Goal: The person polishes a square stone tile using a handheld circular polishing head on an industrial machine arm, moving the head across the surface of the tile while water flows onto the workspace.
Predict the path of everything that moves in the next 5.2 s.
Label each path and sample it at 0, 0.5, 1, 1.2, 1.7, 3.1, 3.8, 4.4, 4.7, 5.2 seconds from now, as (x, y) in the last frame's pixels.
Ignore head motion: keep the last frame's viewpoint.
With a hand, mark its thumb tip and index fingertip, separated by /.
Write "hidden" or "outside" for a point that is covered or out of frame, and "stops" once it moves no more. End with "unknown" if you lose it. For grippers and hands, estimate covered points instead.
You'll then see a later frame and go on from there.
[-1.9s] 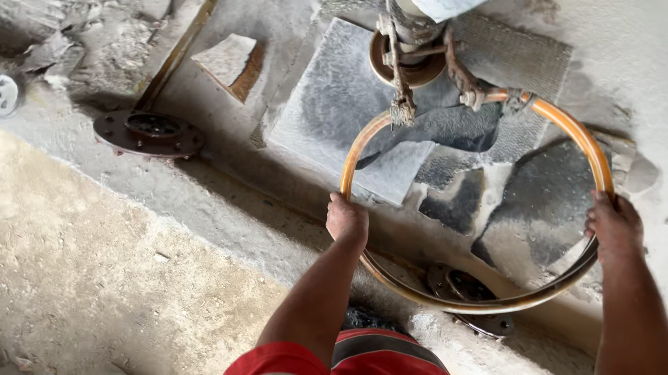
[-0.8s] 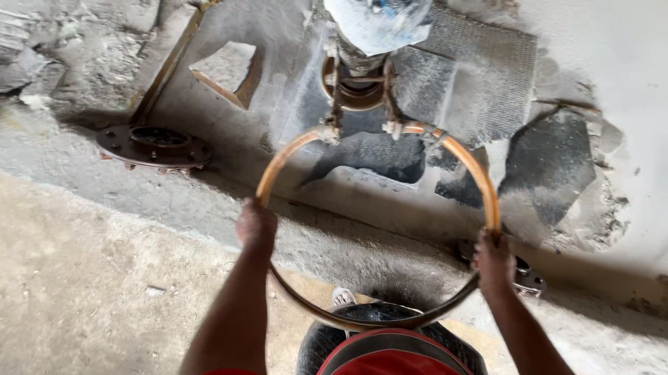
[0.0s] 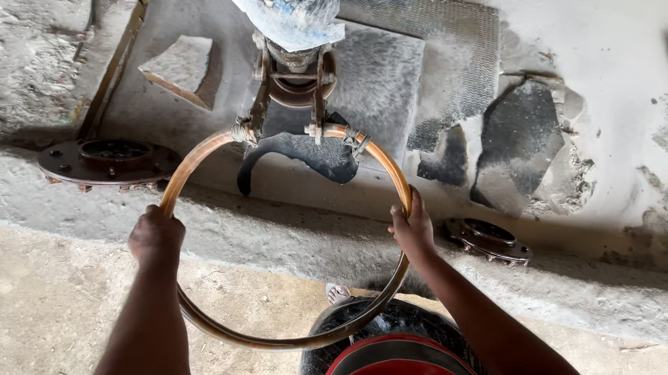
stone polishing machine head with orange ring handle: (295, 93) (308, 90) (313, 94) (317, 94) (334, 98) (395, 56) (405, 46) (410, 53) (409, 54) (401, 82)
left hand: (169, 216)/(161, 220) (188, 221)/(177, 228) (199, 235)/(189, 240) (212, 237)/(202, 248) (248, 241)/(238, 246) (355, 197)/(344, 202) (392, 187)/(381, 193) (399, 197)/(388, 201) (398, 203)/(388, 208) (381, 224)/(374, 226)
right hand: (394, 207)/(412, 188) (414, 201)/(422, 181) (429, 188)/(436, 163) (441, 184)/(445, 161) (466, 178)/(468, 161) (597, 143)/(584, 146) (608, 119)/(595, 127) (612, 126)/(599, 132) (623, 129)/(607, 136) (627, 158)/(611, 163)

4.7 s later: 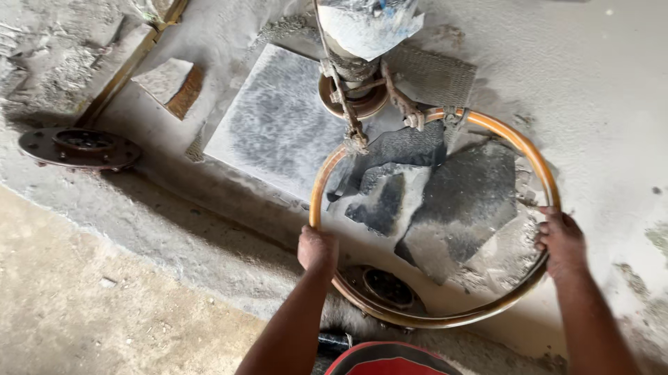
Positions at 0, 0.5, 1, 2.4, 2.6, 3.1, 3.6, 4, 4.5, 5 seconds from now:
stone polishing machine head with orange ring handle: (357, 102) (345, 124) (319, 136) (264, 133) (264, 134) (264, 141) (265, 147) (261, 145) (253, 140) (251, 140)
left hand: (324, 233)/(317, 235) (304, 248)/(300, 249) (269, 254)/(267, 254) (179, 236)/(176, 241) (185, 238)/(183, 239) (194, 254)/(190, 260) (188, 263)/(185, 265) (180, 263)/(178, 264) (169, 260)/(168, 261) (161, 251)/(159, 252)
right hand: (550, 208)/(538, 212) (545, 237)/(533, 239) (495, 262)/(485, 266) (367, 208)/(372, 209) (376, 199)/(379, 202) (383, 195)/(386, 198) (379, 207)/(381, 211) (372, 209)/(373, 214) (354, 198)/(361, 204) (344, 199)/(345, 202)

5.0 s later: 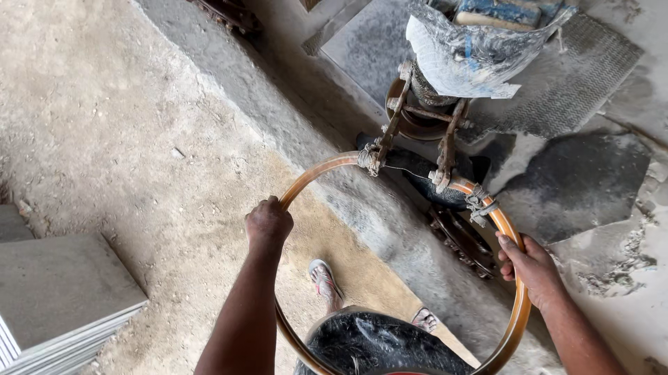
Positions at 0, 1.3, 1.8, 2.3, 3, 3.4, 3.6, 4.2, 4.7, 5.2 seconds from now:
stone polishing machine head with orange ring handle: (421, 124) (430, 130) (430, 120) (445, 126) (482, 136) (496, 145) (503, 143) (513, 144) (511, 150) (508, 160)
left hand: (283, 210)/(278, 207) (219, 231)/(201, 202) (177, 194)/(161, 189) (225, 220)/(197, 175) (284, 219)/(251, 212) (302, 229)/(284, 236) (312, 232)/(299, 236) (341, 235)/(328, 224) (362, 250)/(346, 235) (373, 265)/(363, 254)
right hand: (505, 239)/(497, 238) (440, 238)/(437, 249) (407, 223)/(404, 229) (433, 222)/(432, 228) (492, 242)/(491, 250) (519, 255)/(524, 264) (536, 259)/(540, 267) (568, 264)/(583, 270) (589, 262)/(611, 260) (652, 340)/(643, 317)

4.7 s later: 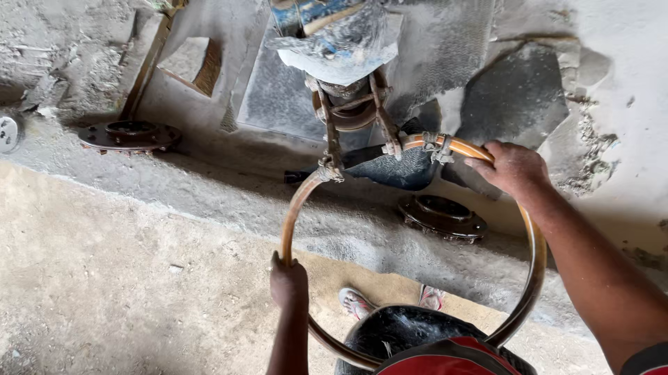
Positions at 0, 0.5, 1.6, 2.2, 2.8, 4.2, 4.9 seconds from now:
stone polishing machine head with orange ring handle: (351, 114) (347, 123) (330, 100) (314, 74) (273, 48) (233, 17) (240, 16)
left hand: (291, 260)/(276, 254) (305, 267)/(295, 263) (290, 238)/(286, 234) (263, 205)/(260, 203) (193, 166)/(197, 170) (126, 141)/(118, 142) (148, 136)/(139, 140)
right hand: (469, 164)/(487, 152) (544, 199)/(537, 184) (526, 173)/(518, 172) (502, 164)/(496, 165) (407, 172)/(404, 176) (323, 178)/(331, 170) (344, 169)/(348, 161)

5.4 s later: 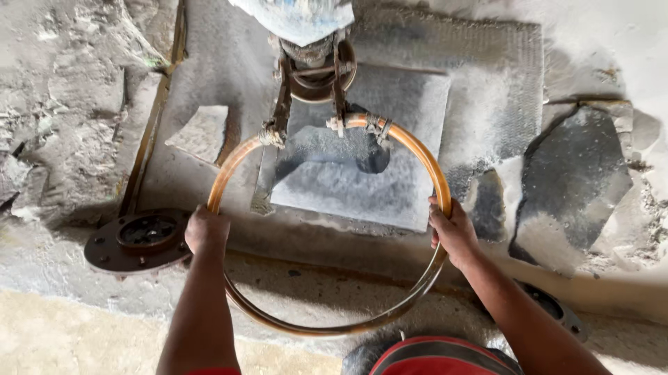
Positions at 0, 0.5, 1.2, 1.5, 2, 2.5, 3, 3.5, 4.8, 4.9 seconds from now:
stone polishing machine head with orange ring handle: (315, 85) (317, 89) (328, 90) (341, 92) (362, 92) (390, 92) (408, 92) (418, 89) (389, 96) (384, 93)
left hand: (221, 211)/(211, 214) (227, 216)/(221, 217) (257, 215)/(251, 219) (285, 214)/(279, 219) (329, 210)/(324, 215) (370, 211)/(364, 215) (400, 207)/(392, 215) (421, 202)/(412, 209) (397, 209)/(391, 211) (389, 208)/(384, 209)
right hand: (431, 210)/(430, 202) (441, 205)/(440, 199) (468, 193)/(465, 198) (501, 201)/(490, 201) (557, 181)/(544, 187) (600, 163)/(586, 172) (633, 157)/(613, 166) (650, 157)/(629, 165) (631, 163)/(612, 175) (625, 164)/(605, 175)

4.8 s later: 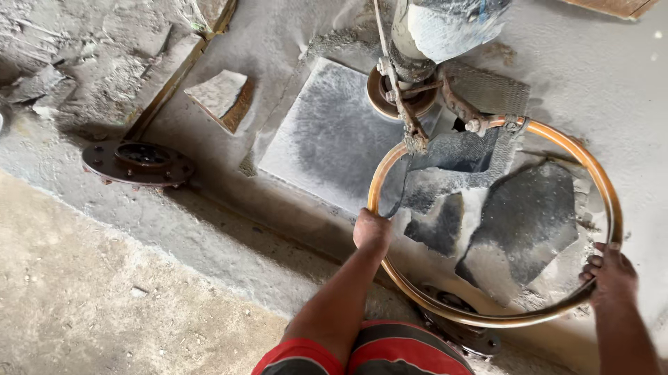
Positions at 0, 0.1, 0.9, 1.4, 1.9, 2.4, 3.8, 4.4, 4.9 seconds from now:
stone polishing machine head with orange ring handle: (407, 103) (403, 99) (357, 80) (347, 70) (341, 71) (343, 72) (367, 93) (368, 91) (354, 83)
left hand: (379, 215)/(372, 215) (371, 211)/(366, 211) (312, 172)/(311, 170) (294, 158)/(293, 154) (298, 160)/(293, 157) (297, 164)/(294, 161) (336, 200)/(335, 200) (336, 191)/(334, 189) (312, 170)/(311, 168)
right hand: (616, 242)/(594, 247) (609, 241)/(587, 246) (518, 216)/(503, 223) (494, 206)/(481, 212) (490, 207)/(477, 214) (496, 210)/(482, 217) (562, 228)/(542, 237) (553, 224)/(534, 232) (521, 217)/(505, 226)

